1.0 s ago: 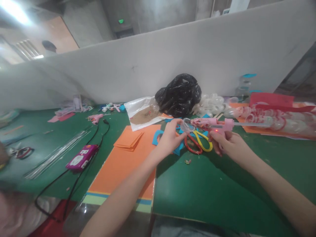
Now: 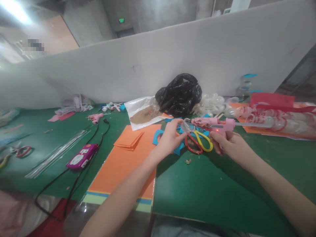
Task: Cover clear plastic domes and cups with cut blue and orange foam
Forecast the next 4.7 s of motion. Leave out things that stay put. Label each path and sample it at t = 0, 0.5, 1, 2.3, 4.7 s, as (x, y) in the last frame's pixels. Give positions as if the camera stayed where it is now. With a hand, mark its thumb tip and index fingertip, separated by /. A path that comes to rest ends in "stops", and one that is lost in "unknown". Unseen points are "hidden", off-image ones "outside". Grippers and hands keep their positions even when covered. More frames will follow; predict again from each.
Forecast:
clear plastic dome: (185, 126) (185, 126) (187, 125) (172, 135) hidden
pink hot glue gun: (215, 125) (215, 125) (216, 125) (223, 121) (227, 128)
left hand: (187, 133)/(184, 123) (187, 133)/(184, 123) (187, 132)/(184, 123) (171, 136)/(173, 131) (176, 136)/(174, 139)
right hand: (207, 131)/(216, 147) (207, 132)/(218, 149) (208, 132)/(214, 145) (214, 127)/(221, 144) (223, 131)/(225, 131)

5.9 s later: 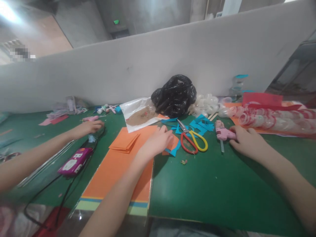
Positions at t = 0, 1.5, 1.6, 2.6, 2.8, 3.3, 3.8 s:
clear plastic dome: hidden (173, 129) (178, 129) (195, 139) stops
small orange foam piece: (173, 142) (175, 130) (179, 130) (196, 140) stops
left hand: (171, 136)/(173, 136) (175, 130)/(173, 123) (180, 131)/(177, 121) (201, 152)/(195, 128) (199, 147)/(190, 126) (200, 146)/(193, 132) (199, 145)/(192, 134)
right hand: (231, 138)/(229, 132) (208, 137)/(207, 131) (204, 137)/(204, 129) (196, 143)/(191, 135) (198, 142)/(193, 134) stops

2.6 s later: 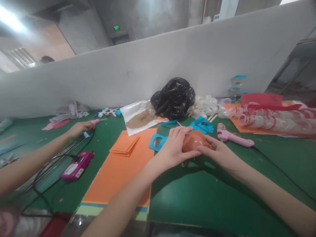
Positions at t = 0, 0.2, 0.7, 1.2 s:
left hand: (201, 154)/(194, 131) (198, 149)/(189, 129) stops

